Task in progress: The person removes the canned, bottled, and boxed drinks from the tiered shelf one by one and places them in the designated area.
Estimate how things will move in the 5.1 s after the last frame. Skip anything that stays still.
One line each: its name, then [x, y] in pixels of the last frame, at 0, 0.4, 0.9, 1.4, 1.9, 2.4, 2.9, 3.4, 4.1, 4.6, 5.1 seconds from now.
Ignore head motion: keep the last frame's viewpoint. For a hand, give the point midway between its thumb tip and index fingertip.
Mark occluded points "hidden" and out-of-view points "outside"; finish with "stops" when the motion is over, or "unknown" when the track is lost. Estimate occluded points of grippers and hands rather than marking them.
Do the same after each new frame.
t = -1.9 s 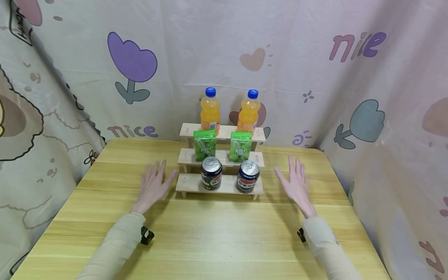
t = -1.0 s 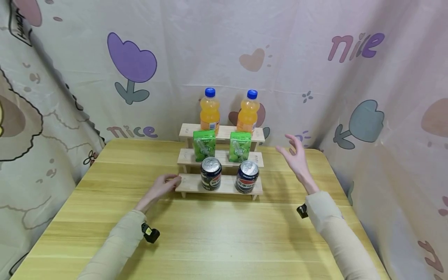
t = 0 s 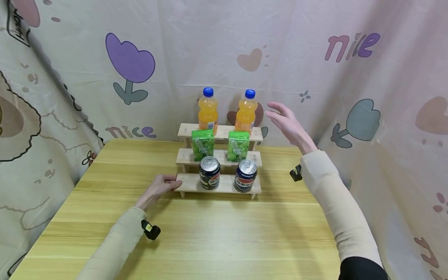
orange juice bottle with blue cap: [246, 113] [246, 113] [246, 113] [246, 113] [246, 112] [252, 111] [275, 116] [296, 133] [298, 154] [296, 157] [300, 155]
right hand: [264, 108] [255, 100] [246, 94] [241, 96] [242, 96] [250, 94] [276, 98] [300, 117] [303, 141] [302, 143] [301, 132]

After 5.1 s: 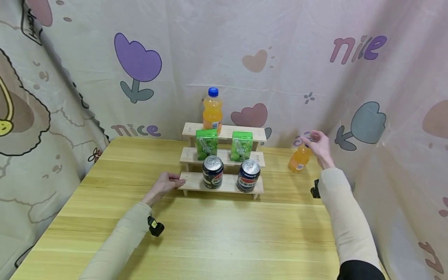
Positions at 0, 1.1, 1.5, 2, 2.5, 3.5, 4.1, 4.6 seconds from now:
orange juice bottle with blue cap: [212, 111] [212, 111] [212, 111] [213, 112] [213, 111] [278, 108] [283, 137] [280, 154]
right hand: [305, 134] [235, 92] [212, 93] [206, 93] [208, 92] [279, 88] [287, 122] [284, 139]

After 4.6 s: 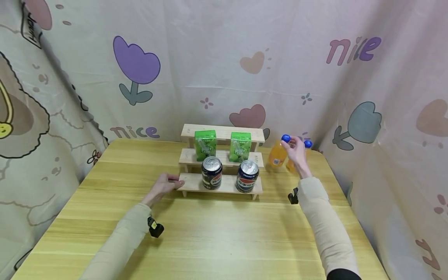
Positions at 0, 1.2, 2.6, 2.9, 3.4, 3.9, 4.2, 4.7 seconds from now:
green drink carton: [240, 147] [240, 147] [254, 143] [275, 146] [301, 157] [307, 171] [306, 175] [305, 175]
right hand: [282, 139] [251, 137] [252, 135] [275, 140] [302, 152] [309, 168] [308, 170] [307, 172]

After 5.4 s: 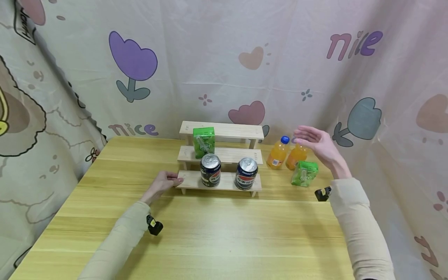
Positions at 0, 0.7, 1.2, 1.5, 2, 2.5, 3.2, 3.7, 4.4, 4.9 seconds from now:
green drink carton: [204, 142] [204, 142] [204, 142] [204, 143] [204, 143] [206, 141] [241, 129] [272, 135] [282, 152] [281, 164]
right hand: [293, 134] [231, 125] [207, 131] [203, 133] [200, 135] [203, 133] [242, 120] [274, 128] [285, 144] [284, 157]

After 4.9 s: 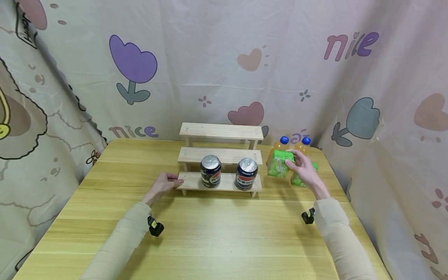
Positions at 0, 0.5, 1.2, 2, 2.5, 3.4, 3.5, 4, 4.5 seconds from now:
dark Pepsi can: [246, 174] [246, 174] [246, 174] [246, 174] [246, 174] [248, 173] [250, 172] [269, 176] [293, 184]
right hand: [283, 157] [281, 164] [284, 164] [257, 166] [244, 170] [245, 169] [247, 168] [267, 172] [294, 181]

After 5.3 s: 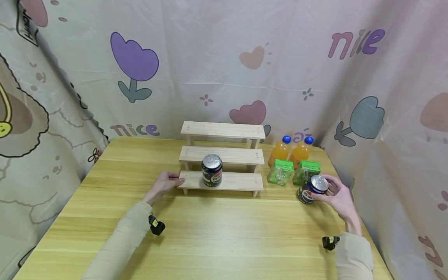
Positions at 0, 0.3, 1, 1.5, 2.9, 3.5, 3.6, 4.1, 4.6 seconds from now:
dark Pepsi can: [212, 170] [212, 170] [212, 170] [212, 170] [211, 170] [213, 170] [216, 169] [247, 171] [280, 176]
right hand: [314, 188] [314, 187] [317, 172] [289, 160] [206, 166] [206, 165] [209, 165] [243, 166] [277, 172]

